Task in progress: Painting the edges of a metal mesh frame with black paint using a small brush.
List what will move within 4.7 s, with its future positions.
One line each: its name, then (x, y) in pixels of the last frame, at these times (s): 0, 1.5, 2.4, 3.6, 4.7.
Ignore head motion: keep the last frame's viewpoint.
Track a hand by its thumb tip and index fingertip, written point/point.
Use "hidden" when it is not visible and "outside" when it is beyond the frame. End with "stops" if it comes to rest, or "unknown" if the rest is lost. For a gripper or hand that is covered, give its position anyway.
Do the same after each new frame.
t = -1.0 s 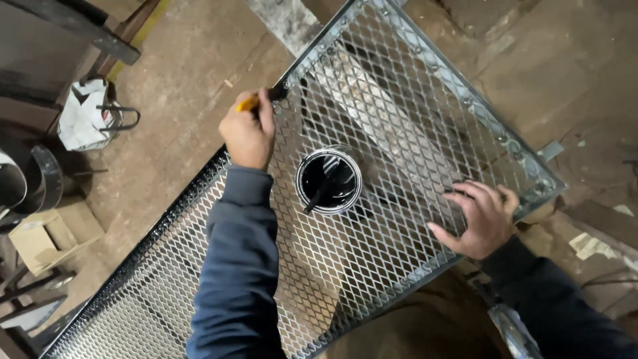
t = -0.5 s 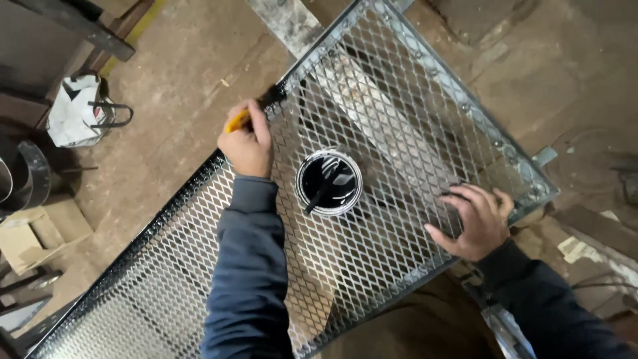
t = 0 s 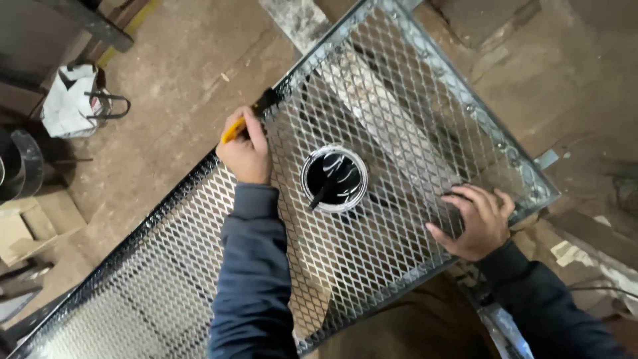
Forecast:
small paintbrush with yellow handle: (248, 117) (257, 116) (282, 86) (258, 136) (283, 114)
left hand: (252, 111)/(253, 108) (261, 116)/(258, 119) (290, 80)/(286, 82) (265, 132)/(256, 120) (289, 111)/(282, 107)

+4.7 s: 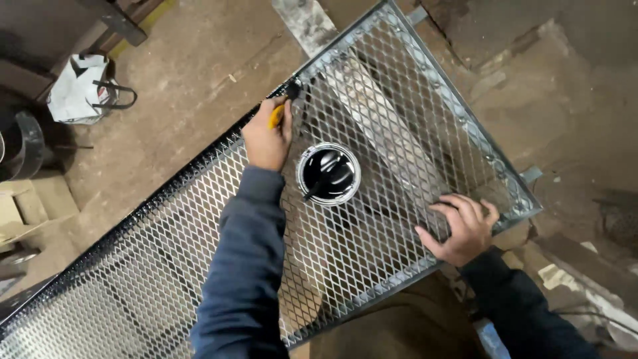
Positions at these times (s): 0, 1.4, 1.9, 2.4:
small paintbrush with yellow handle: (282, 106) (275, 87) (244, 111) (255, 117)
left hand: (288, 103)/(282, 98) (280, 90)/(267, 85) (255, 110)/(244, 109) (267, 109)/(256, 113)

